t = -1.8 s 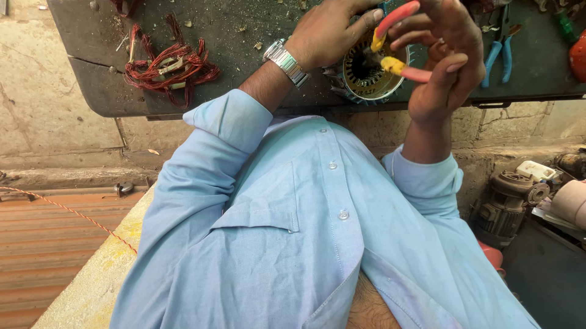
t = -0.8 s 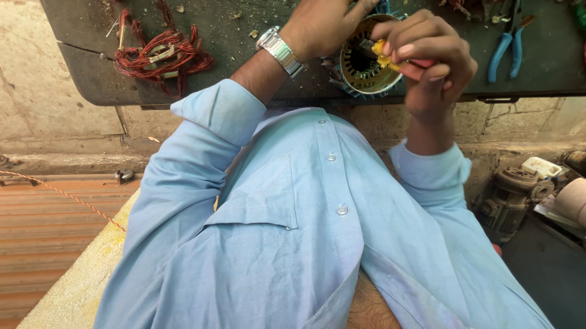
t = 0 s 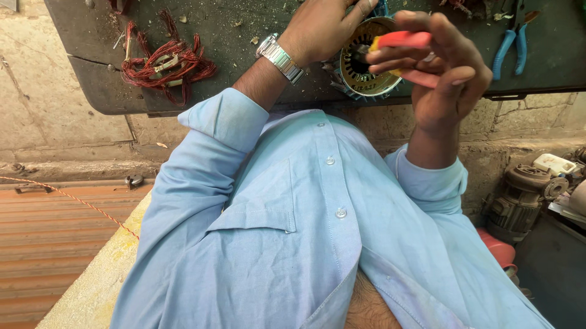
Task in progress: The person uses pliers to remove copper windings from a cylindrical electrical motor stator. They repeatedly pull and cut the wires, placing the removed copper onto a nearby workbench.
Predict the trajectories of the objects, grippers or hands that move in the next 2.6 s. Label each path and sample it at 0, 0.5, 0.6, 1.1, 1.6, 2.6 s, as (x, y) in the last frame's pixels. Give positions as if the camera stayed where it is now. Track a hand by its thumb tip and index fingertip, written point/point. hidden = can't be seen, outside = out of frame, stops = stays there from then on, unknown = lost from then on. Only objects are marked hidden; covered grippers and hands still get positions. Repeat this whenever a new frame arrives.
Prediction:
red and yellow handled pliers: (392, 55) (376, 53) (383, 58) (402, 63) (417, 55) (374, 53)
right hand: (468, 75)/(437, 13) (445, 68)/(394, 22) (442, 67)/(386, 35) (447, 45)/(392, 62) (509, 48)/(453, 23) (422, 73)/(412, 13)

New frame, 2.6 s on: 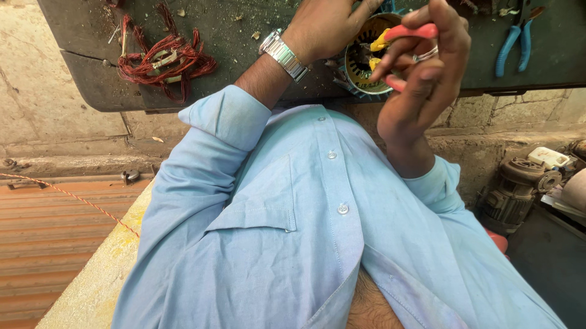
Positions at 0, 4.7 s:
red and yellow handled pliers: (388, 53) (432, 51)
right hand: (439, 76)/(429, 12) (483, 58)/(454, 46)

